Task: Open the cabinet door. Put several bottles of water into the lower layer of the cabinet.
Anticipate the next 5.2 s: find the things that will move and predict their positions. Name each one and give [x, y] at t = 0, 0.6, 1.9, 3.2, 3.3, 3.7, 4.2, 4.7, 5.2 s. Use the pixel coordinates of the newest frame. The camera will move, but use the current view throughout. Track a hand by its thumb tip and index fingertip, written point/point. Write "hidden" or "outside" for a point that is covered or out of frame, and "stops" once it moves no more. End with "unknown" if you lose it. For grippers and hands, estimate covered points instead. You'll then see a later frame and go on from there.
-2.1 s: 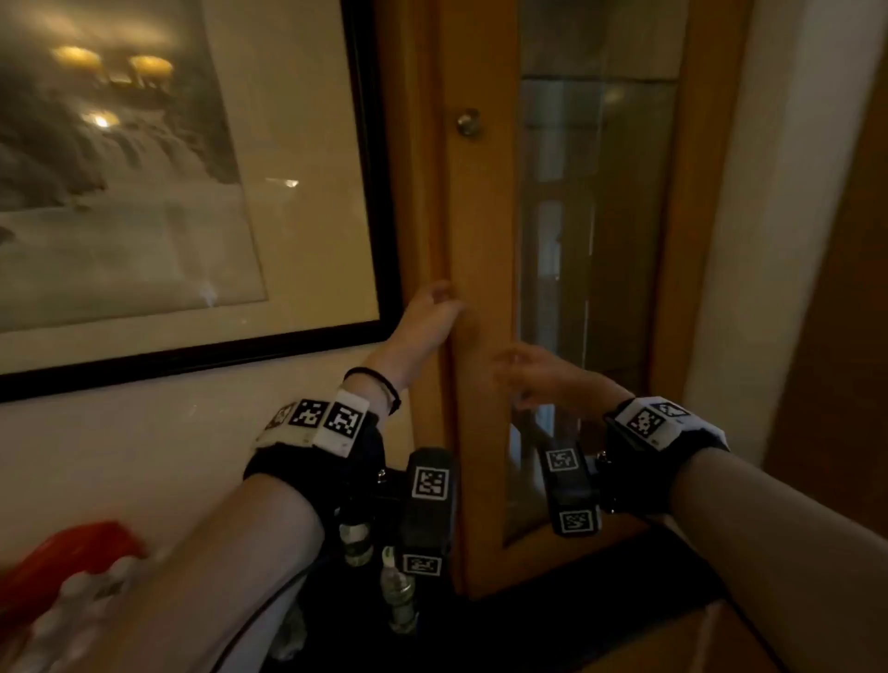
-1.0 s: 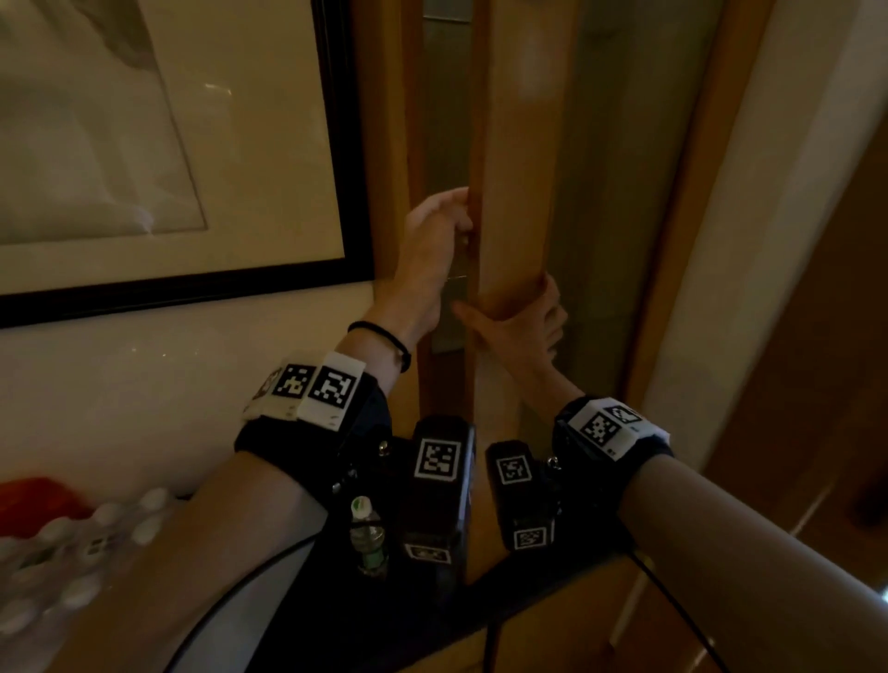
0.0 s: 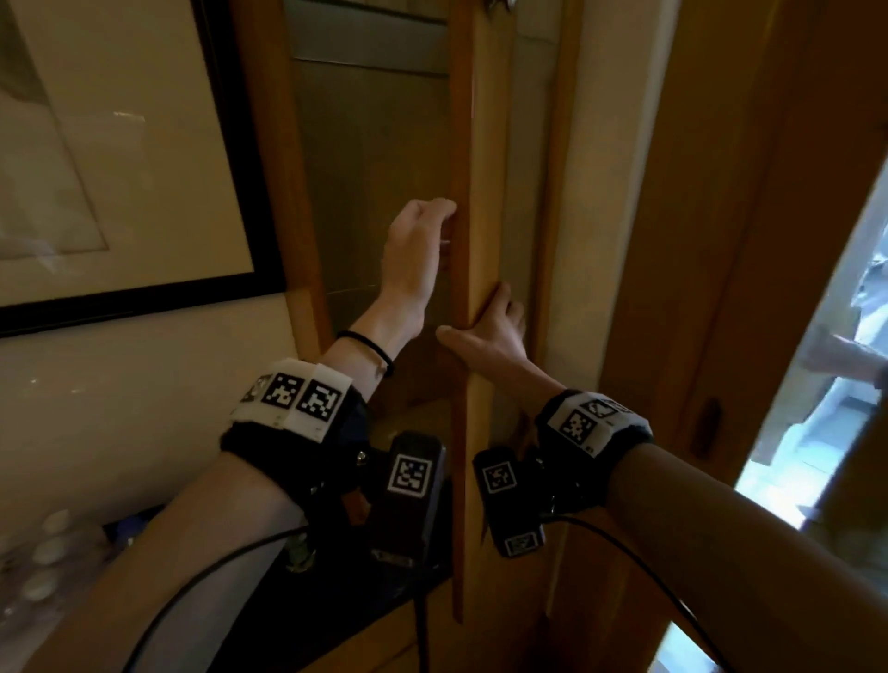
wooden cabinet door with glass panel: [511, 257] [574, 271] [628, 269] hidden hidden hidden hidden hidden [588, 334]
blue-capped water bottle: [152, 575] [152, 575] [152, 575] [152, 575] [152, 575] [152, 575] [158, 555] [168, 559] [270, 546]
small white-capped bottle with green label: [300, 552] [300, 552] [300, 552] [300, 552] [300, 552] [300, 552] [296, 536] [305, 545] [363, 556]
left hand: [457, 199]/[462, 215] [710, 221]/[652, 212] [858, 282]/[823, 239] [80, 550]/[98, 544] [72, 556]/[83, 548] [141, 514]/[121, 495] [146, 523]/[158, 515] [174, 528]/[170, 527] [289, 503]/[282, 506]
right hand: [430, 326]/[500, 281] [617, 342]/[630, 296] [832, 301]/[830, 298] [180, 561]/[182, 571] [170, 567]/[171, 572] [250, 500]/[249, 477] [277, 520]/[276, 514] [288, 528]/[290, 518] [342, 530]/[344, 527]

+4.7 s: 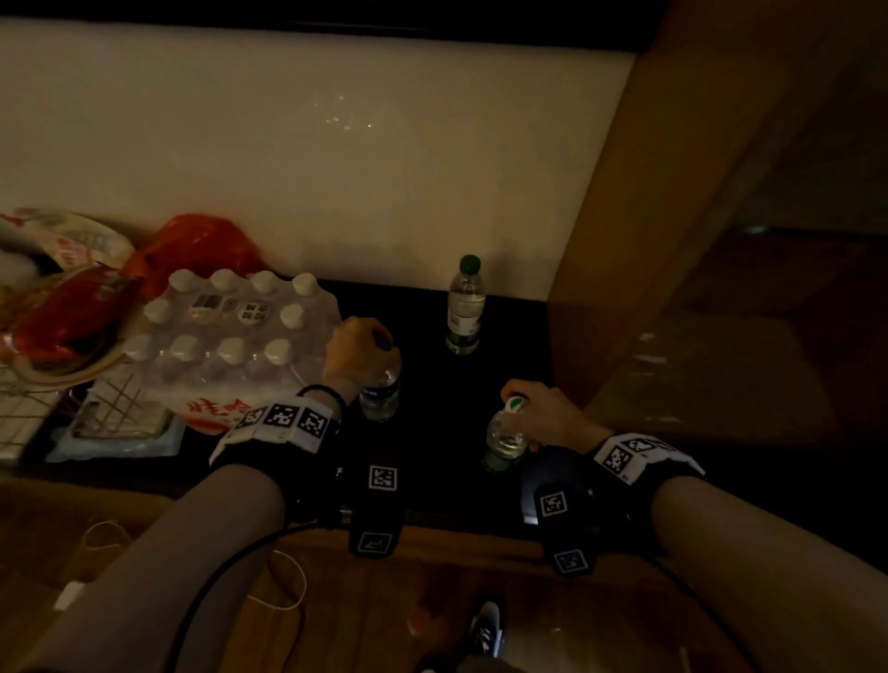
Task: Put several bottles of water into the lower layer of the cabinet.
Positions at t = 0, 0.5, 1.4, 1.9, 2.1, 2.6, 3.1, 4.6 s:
blue-capped water bottle: [380, 386] [487, 465] [799, 389] [788, 330] [766, 314] [724, 301] [727, 300] hidden
small white-capped bottle with green label: [506, 432] [577, 518] [836, 468] [850, 394] [848, 392] [829, 377] [843, 375] hidden
left hand: [393, 352]/[390, 348] [526, 427]/[514, 421] [864, 354]/[856, 352] [834, 287]/[824, 286] [796, 273]/[805, 280] [767, 262]/[754, 255] [749, 299]/[734, 283] [378, 350]/[384, 344]
right hand: [502, 421]/[507, 410] [575, 496]/[580, 494] [884, 430]/outside [886, 364]/[887, 358] [886, 359]/[880, 354] [870, 352]/[865, 348] [863, 376]/[865, 353] [452, 280]/[466, 247]

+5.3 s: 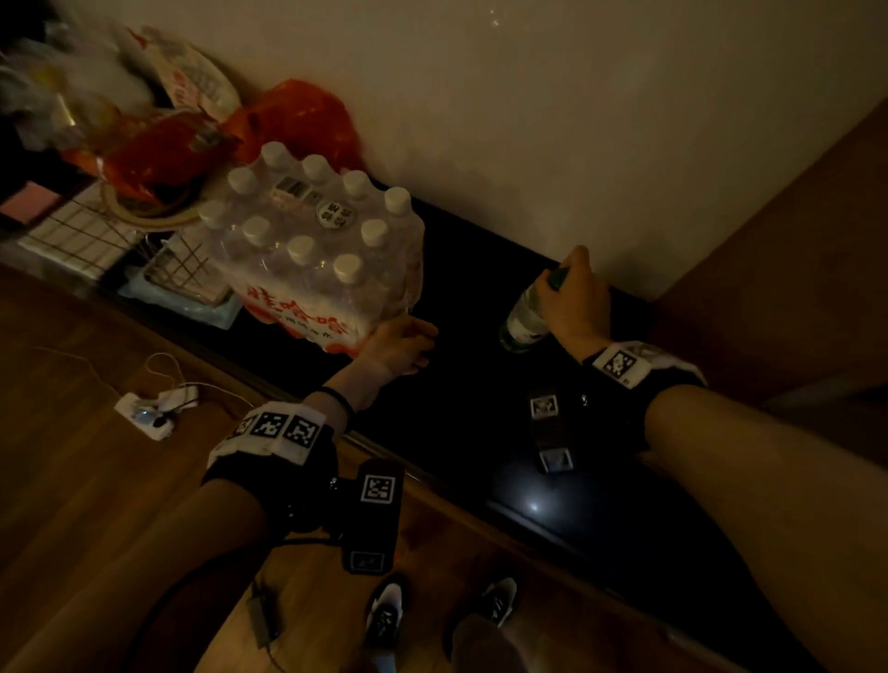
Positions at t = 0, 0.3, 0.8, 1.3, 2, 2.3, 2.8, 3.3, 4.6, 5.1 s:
green-capped water bottle: [531, 312] [504, 384] [651, 550] [803, 462] [775, 390] [782, 397] [795, 378] stops
red-capped water bottle: hidden hidden hidden [402, 552] [402, 552] [402, 552] [402, 552] [402, 552] [401, 556] [422, 585]
left hand: [426, 341]/[434, 335] [527, 415]/[516, 361] [671, 614]/[673, 522] [827, 498]/[801, 449] [796, 424]/[780, 374] [785, 467]/[743, 428] [642, 573]/[642, 573] [504, 613]/[508, 623] [389, 569]/[399, 559] unknown
right hand: [542, 269]/[557, 273] [511, 334]/[535, 339] [681, 533]/[694, 505] [874, 539]/[847, 527] [842, 540]/[830, 529] [788, 574]/[773, 563] outside outside outside outside

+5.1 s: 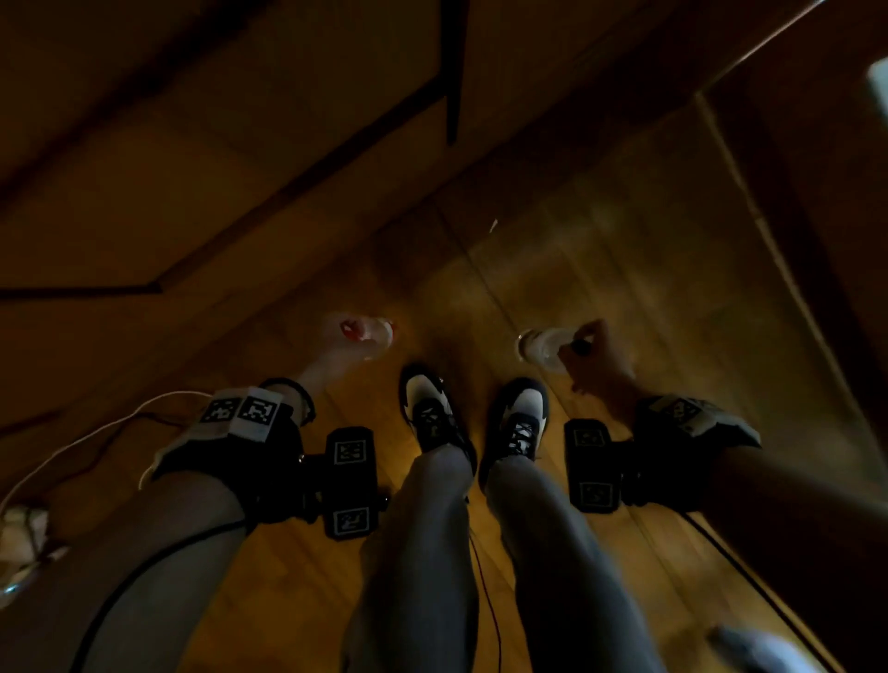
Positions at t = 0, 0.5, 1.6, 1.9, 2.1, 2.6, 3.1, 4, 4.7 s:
red-capped water bottle: [376, 322] [415, 303] hidden hidden hidden hidden hidden hidden hidden
green-capped water bottle: [551, 347] [738, 336] hidden hidden hidden hidden hidden hidden hidden
right hand: [562, 348]/[574, 336] [756, 331]/[779, 293] unknown

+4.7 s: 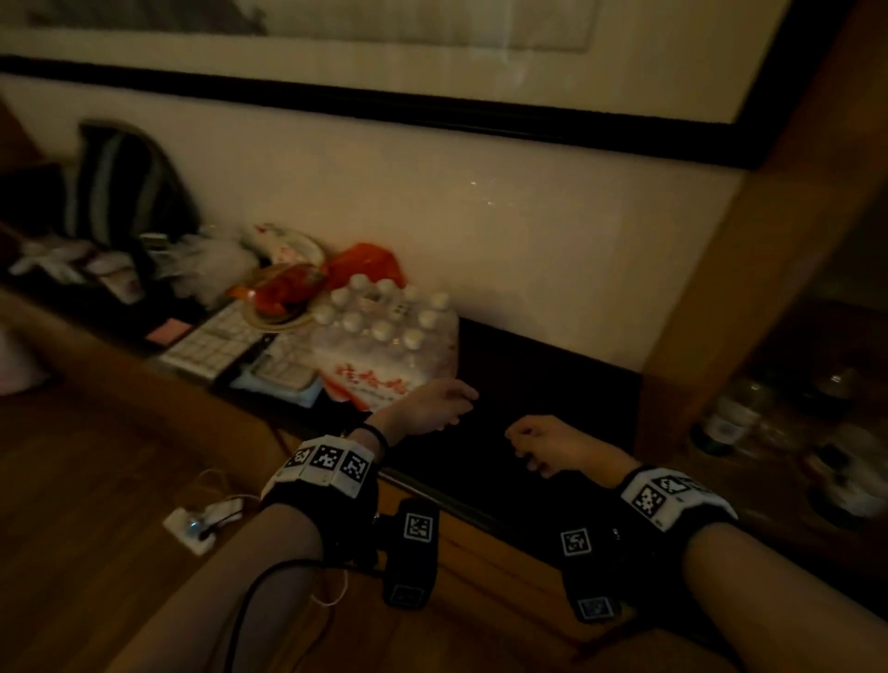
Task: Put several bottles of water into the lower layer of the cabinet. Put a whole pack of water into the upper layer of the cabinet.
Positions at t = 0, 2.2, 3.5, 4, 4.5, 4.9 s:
shrink-wrapped pack of water bottles: [384, 344] [404, 373] [537, 464] [535, 466] [570, 569] outside
left hand: [471, 402]/[477, 399] [377, 296]/[367, 314] [493, 379]/[476, 410] [499, 373]/[486, 405] [534, 473]/[517, 502] [713, 602]/[684, 621]
right hand: [509, 433]/[504, 436] [433, 331]/[456, 364] [596, 414]/[607, 441] [609, 424]/[595, 458] [689, 552]/[669, 588] outside

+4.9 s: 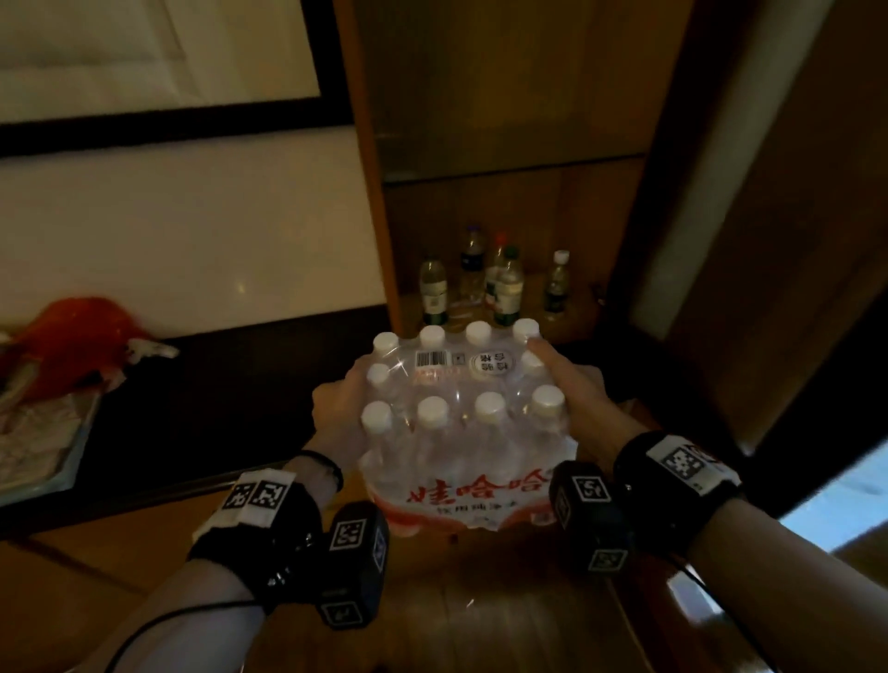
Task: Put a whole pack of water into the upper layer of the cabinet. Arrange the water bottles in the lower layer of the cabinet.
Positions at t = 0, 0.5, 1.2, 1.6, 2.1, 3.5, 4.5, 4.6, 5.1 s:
shrink-wrapped pack of water bottles: [468, 427] [608, 265] [572, 37] [523, 53] [505, 47] [501, 50] [497, 82] stops
left hand: [378, 353]/[377, 377] [447, 180]/[456, 187] outside outside outside [412, 13]/[421, 16] [459, 210]/[470, 212] [450, 229]/[459, 231] [437, 257]/[430, 248]
right hand: [521, 340]/[523, 371] [686, 133]/[653, 178] outside outside outside [559, 33]/[549, 45] [511, 214]/[501, 220] [513, 240]/[504, 245] [508, 259]/[518, 252]

